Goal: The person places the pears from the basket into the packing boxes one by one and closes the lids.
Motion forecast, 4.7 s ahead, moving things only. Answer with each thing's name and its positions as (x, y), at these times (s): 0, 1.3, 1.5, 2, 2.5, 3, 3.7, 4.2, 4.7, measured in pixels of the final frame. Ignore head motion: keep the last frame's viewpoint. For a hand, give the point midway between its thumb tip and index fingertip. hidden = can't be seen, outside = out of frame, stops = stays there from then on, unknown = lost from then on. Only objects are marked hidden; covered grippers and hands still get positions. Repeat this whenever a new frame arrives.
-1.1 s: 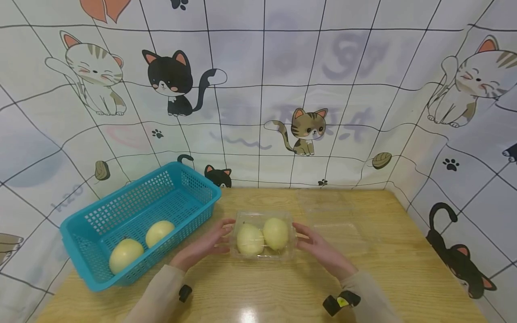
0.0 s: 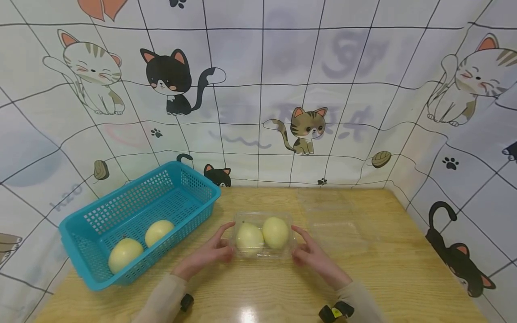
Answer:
clear plastic box with two pears: (263, 235) (263, 234) (263, 233) (263, 233) (263, 233) (263, 232) (262, 229) (261, 223) (260, 214)
left hand: (238, 236) (238, 233) (238, 233) (238, 234) (239, 237) (243, 235) (248, 230) (249, 224) (249, 214)
right hand: (295, 238) (295, 235) (295, 235) (295, 236) (295, 236) (287, 235) (285, 232) (283, 226) (280, 216)

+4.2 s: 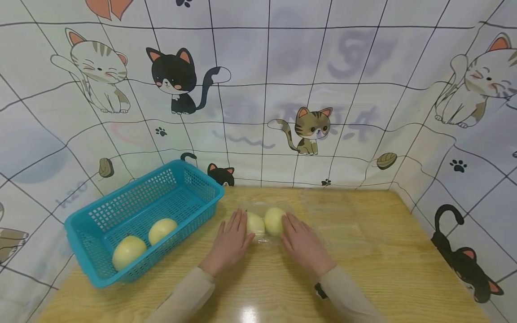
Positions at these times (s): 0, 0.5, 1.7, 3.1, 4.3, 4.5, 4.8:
clear plastic box with two pears: (264, 223) (263, 214) (264, 192) stops
left hand: (252, 224) (252, 214) (255, 190) (257, 189) (253, 206) (253, 209) (252, 211)
right hand: (286, 226) (284, 217) (286, 192) (347, 220) (374, 235) (372, 237) (369, 242)

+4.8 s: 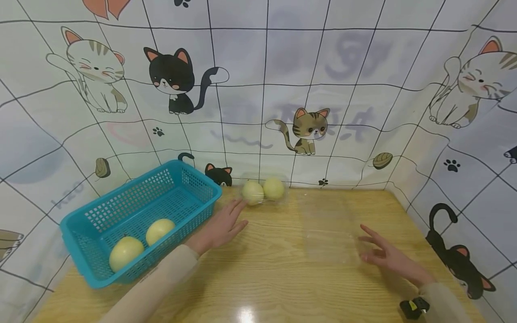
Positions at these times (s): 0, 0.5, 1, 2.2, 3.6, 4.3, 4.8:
clear plastic clamshell box: (328, 230) (321, 240) (315, 253) (271, 251) (265, 252) stops
left hand: (250, 211) (247, 212) (247, 209) (231, 201) (173, 208) (167, 225) (166, 229)
right hand: (366, 240) (359, 251) (351, 262) (304, 261) (298, 261) stops

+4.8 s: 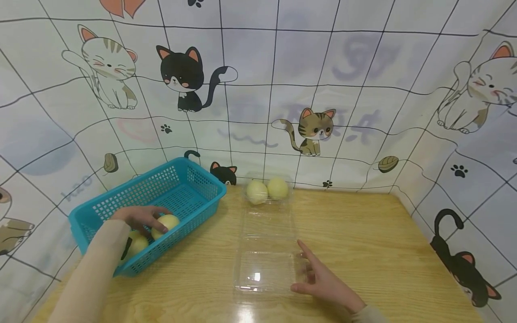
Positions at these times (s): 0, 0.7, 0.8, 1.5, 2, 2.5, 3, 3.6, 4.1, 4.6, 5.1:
yellow pear: (165, 227) (165, 224) (165, 223) (173, 208) (183, 202) (197, 204) (215, 216) (236, 225) (250, 233) (269, 252) (277, 260)
left hand: (171, 225) (172, 223) (173, 222) (179, 204) (190, 198) (203, 200) (221, 212) (242, 221) (257, 229) (275, 249) (284, 258)

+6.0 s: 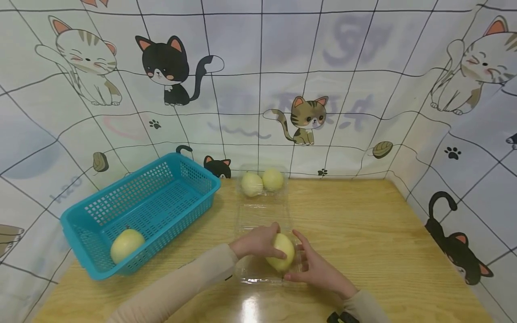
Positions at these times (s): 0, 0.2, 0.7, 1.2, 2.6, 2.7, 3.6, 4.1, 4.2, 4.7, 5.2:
yellow pear: (128, 246) (128, 246) (128, 246) (128, 246) (128, 246) (128, 246) (128, 246) (125, 245) (124, 245) (130, 240) (134, 234)
left hand: (286, 249) (286, 247) (274, 234) (261, 211) (186, 192) (180, 194) (141, 223) (134, 236) (135, 237) (137, 237) (141, 233)

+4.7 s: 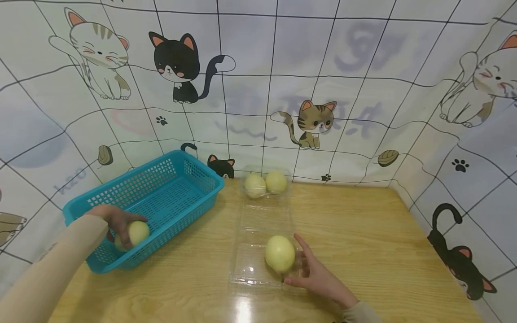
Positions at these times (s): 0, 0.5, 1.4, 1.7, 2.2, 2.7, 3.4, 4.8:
yellow pear: (133, 236) (138, 230) (144, 201) (147, 185) (157, 178) (183, 188) (224, 220) (252, 258)
left hand: (139, 233) (143, 229) (150, 199) (152, 183) (160, 175) (188, 186) (229, 219) (259, 259)

